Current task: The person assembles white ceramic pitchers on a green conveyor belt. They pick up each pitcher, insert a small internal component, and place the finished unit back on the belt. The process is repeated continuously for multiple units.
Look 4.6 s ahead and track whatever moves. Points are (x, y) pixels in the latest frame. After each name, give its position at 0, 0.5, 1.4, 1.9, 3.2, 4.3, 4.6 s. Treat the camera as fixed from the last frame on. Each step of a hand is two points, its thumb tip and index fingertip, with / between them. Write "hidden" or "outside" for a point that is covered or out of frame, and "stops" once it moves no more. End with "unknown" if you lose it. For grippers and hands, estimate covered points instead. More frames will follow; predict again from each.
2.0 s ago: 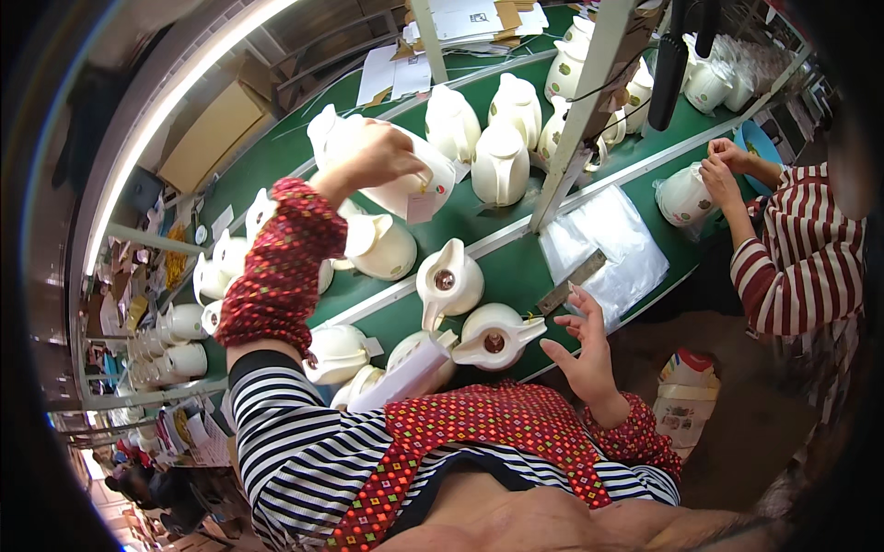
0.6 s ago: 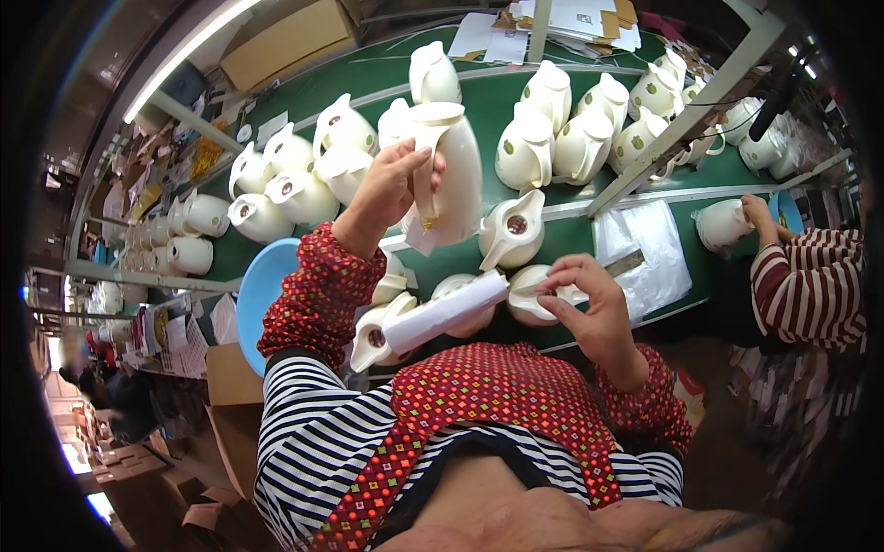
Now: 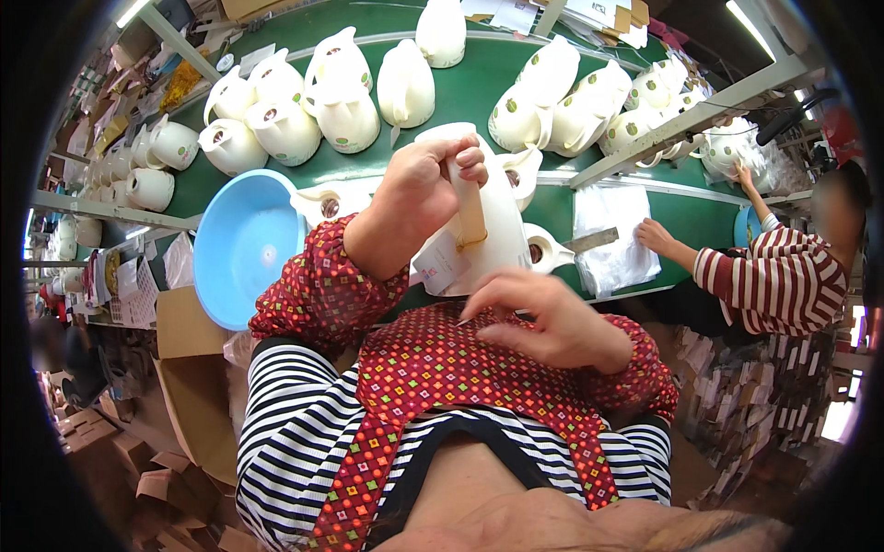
white lidded pitcher with tag: (470, 214) (469, 254) (477, 244) (496, 16) (491, 44) stops
curled white sticker sheet: (419, 262) (419, 262) (419, 262) (419, 262) (404, 255) (373, 312) (365, 306)
left hand: (461, 137)/(481, 133) (470, 178)/(489, 176) (470, 177)/(486, 169) (479, 20)/(497, 35) (377, 298)/(359, 254) (322, 321)/(325, 311) (320, 311)/(328, 305)
right hand: (484, 338)/(472, 318) (491, 315)/(492, 300) (481, 283)/(501, 233) (515, 290)/(560, 231) (434, 259)/(441, 223) (389, 311)/(375, 292) (381, 329)/(358, 325)

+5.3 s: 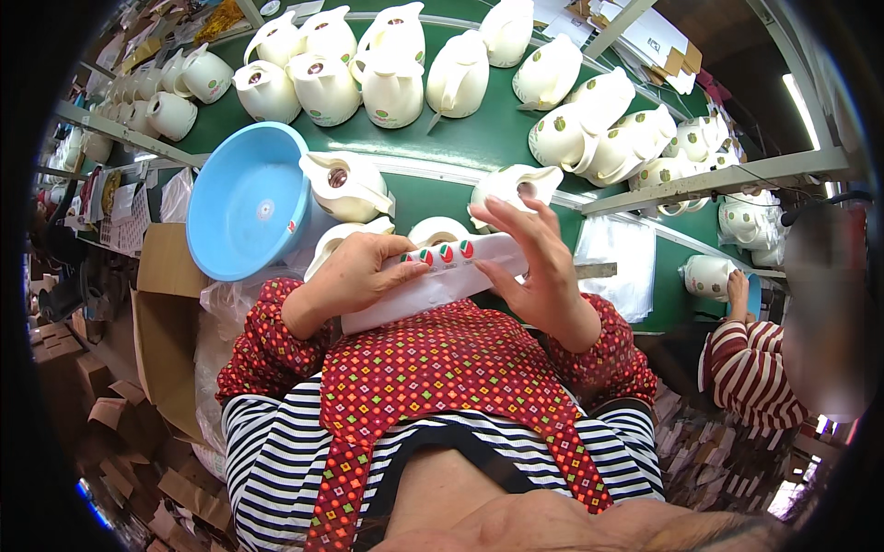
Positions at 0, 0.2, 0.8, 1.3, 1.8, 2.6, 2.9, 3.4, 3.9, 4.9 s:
white lidded pitcher with tag: (507, 30) (507, 30) (507, 30) (507, 30) (507, 30) (507, 30) (507, 30) (507, 30) (507, 30) (493, 44)
white lidded pitcher with tag: (457, 75) (457, 75) (457, 75) (467, 74) (486, 173) (442, 282) (438, 282) (472, 222) (526, 95) (522, 112)
curled white sticker sheet: (434, 280) (434, 288) (418, 245) (397, 217) stops
left hand: (421, 268)/(418, 259) (436, 272)/(428, 263) (395, 227)/(394, 199) (471, 82)/(471, 90) (478, 91)/(498, 97) (457, 186)/(465, 188) (455, 187)/(461, 188) (472, 147)/(494, 149) (511, 94)/(515, 121) (502, 33)/(503, 39)
right hand: (485, 261)/(486, 204) (491, 256)/(486, 215) (527, 260)/(568, 204) (542, 268)/(592, 227) (512, 241)/(573, 179) (444, 336)/(469, 256) (435, 335)/(444, 275) (442, 328)/(503, 233) (523, 297)/(591, 248) (561, 293)/(573, 278)

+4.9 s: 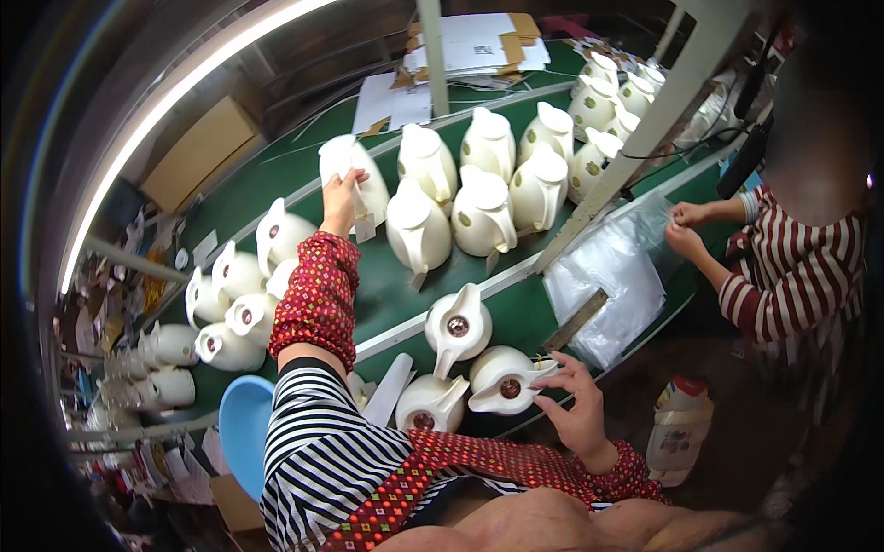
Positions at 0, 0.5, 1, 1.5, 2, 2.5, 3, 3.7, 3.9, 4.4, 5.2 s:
white lidded pitcher with tag: (354, 182) (370, 341) (420, 437) (415, 444) (413, 449) (340, 243) (374, 189) (370, 195) stops
white lidded pitcher with tag: (285, 280) (285, 280) (285, 280) (285, 280) (285, 280) (285, 280) (285, 280) (315, 288) (330, 292) (339, 297) (393, 444)
left hand: (352, 169)/(358, 171) (289, 295)/(303, 280) (379, 370)/(396, 358) (379, 375)/(392, 362) (377, 381)/(392, 368) (335, 229)/(365, 226) (362, 191)/(385, 212) (305, 308)/(291, 246) (333, 295)/(291, 254) (356, 300)/(351, 288) (399, 354)/(406, 363)
right hand: (539, 403)/(540, 386) (443, 442)/(445, 373) (441, 491)/(426, 442) (438, 496)/(423, 469) (431, 479)/(418, 419) (498, 446)/(544, 365) (537, 415)/(540, 401) (496, 436)/(497, 428) (494, 446)/(495, 440) (475, 456)/(477, 449) (402, 492)/(408, 484)

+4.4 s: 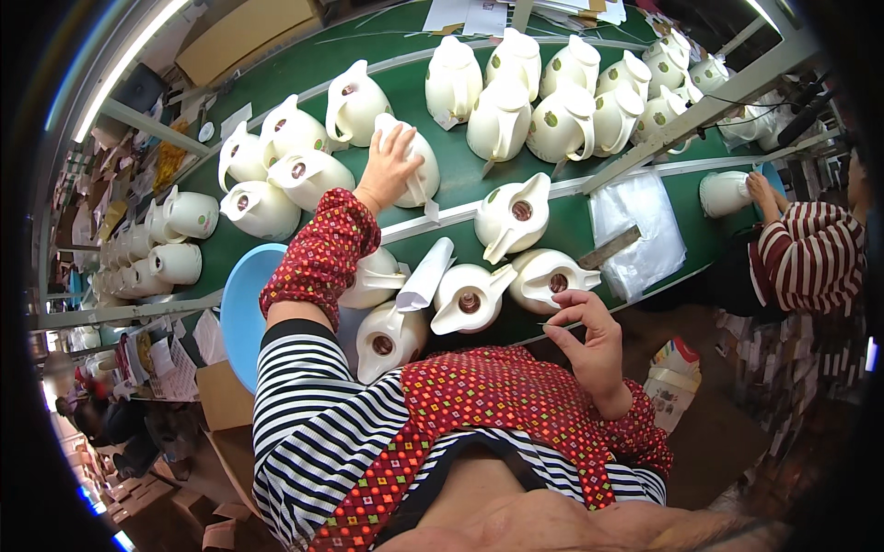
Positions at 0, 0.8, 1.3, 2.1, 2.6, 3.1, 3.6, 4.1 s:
white lidded pitcher with tag: (407, 166) (457, 318) (452, 328) (419, 194) (445, 135) (447, 147) stops
curled white sticker sheet: (425, 275) (425, 275) (425, 275) (425, 275) (425, 275) (426, 273) (466, 287) (411, 332)
left hand: (419, 175)/(418, 161) (492, 212)/(486, 230) (478, 220)/(469, 238) (428, 146)/(417, 140) (469, 162)/(473, 150) (433, 276)/(411, 259) (431, 306)/(439, 270) (406, 363)/(383, 307)
right hand: (549, 331)/(553, 323) (492, 352)/(495, 345) (480, 363)/(484, 352) (526, 325)/(569, 241) (545, 314)/(556, 271) (520, 311)/(516, 278) (499, 283)/(505, 224) (453, 328)/(443, 321)

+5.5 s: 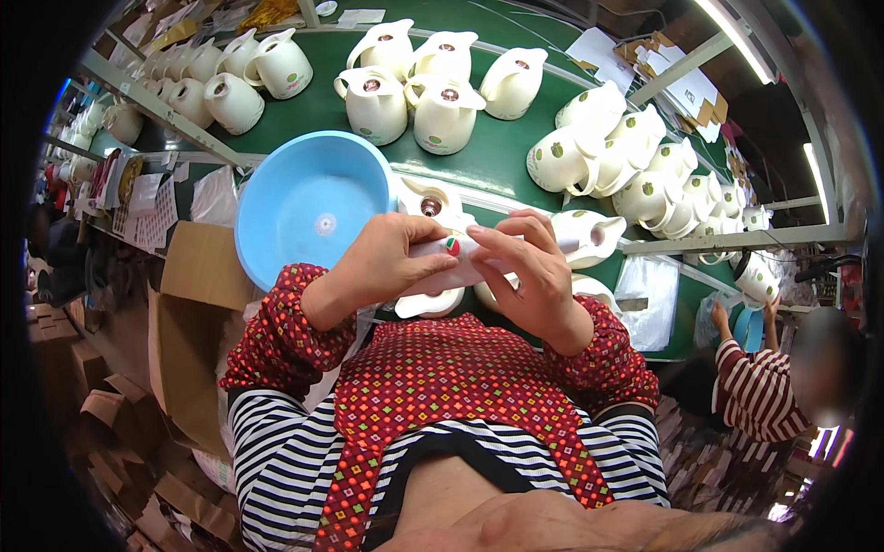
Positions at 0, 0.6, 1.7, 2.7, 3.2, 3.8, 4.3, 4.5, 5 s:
white open pitcher with tag: (511, 84) (511, 84) (504, 96) (492, 281) (484, 276) (513, 222) (528, 125) stops
curled white sticker sheet: (449, 262) (432, 238) (320, 193) stops
left hand: (446, 261)/(447, 241) (422, 241)/(424, 212) (505, 103)/(515, 88) (522, 211)/(522, 230) (506, 205)/(510, 219) (509, 153)/(505, 167) (516, 135)/(525, 120) (494, 126)/(516, 98) (437, 119)/(436, 89)
right hand: (478, 260)/(471, 225) (470, 262)/(489, 203) (577, 273)/(617, 239) (525, 316)/(563, 237) (498, 320)/(531, 246) (501, 329)/(577, 234) (546, 310)/(608, 259) (555, 303)/(607, 259) (544, 294)/(577, 249)

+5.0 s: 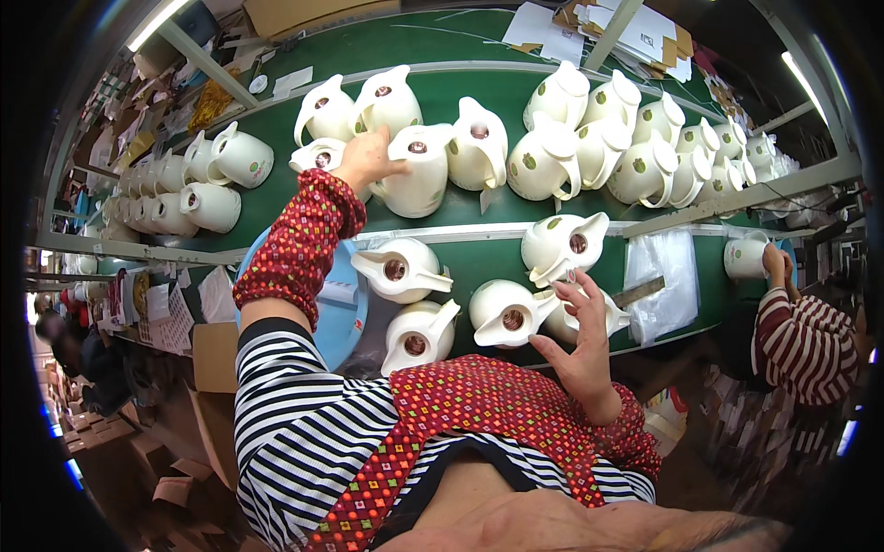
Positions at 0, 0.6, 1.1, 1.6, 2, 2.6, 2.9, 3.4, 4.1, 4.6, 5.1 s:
white open pitcher with tag: (414, 171) (439, 188) (437, 282) (457, 329) (450, 335) (442, 351) (435, 353) (416, 323) (411, 169) stops
white open pitcher with tag: (318, 160) (318, 160) (318, 160) (318, 160) (318, 160) (318, 160) (318, 160) (318, 160) (318, 160) (353, 173) (330, 240)
left hand: (397, 167)/(387, 136) (434, 194)/(457, 164) (433, 188)/(451, 186) (462, 246)/(468, 253) (469, 241)/(475, 237) (461, 260)/(476, 257) (457, 259)/(471, 256) (420, 219)/(438, 207) (406, 178)/(421, 140) (316, 134)/(325, 136) (296, 221)/(306, 201)
right hand: (534, 339)/(559, 285) (544, 335)/(552, 303) (504, 372)/(512, 350) (480, 407)/(485, 378) (507, 418)/(516, 405) (478, 409)/(481, 398) (468, 405)/(472, 391) (464, 403)/(511, 298) (511, 355)/(561, 281) (497, 355)/(543, 282) (496, 325)/(522, 248)

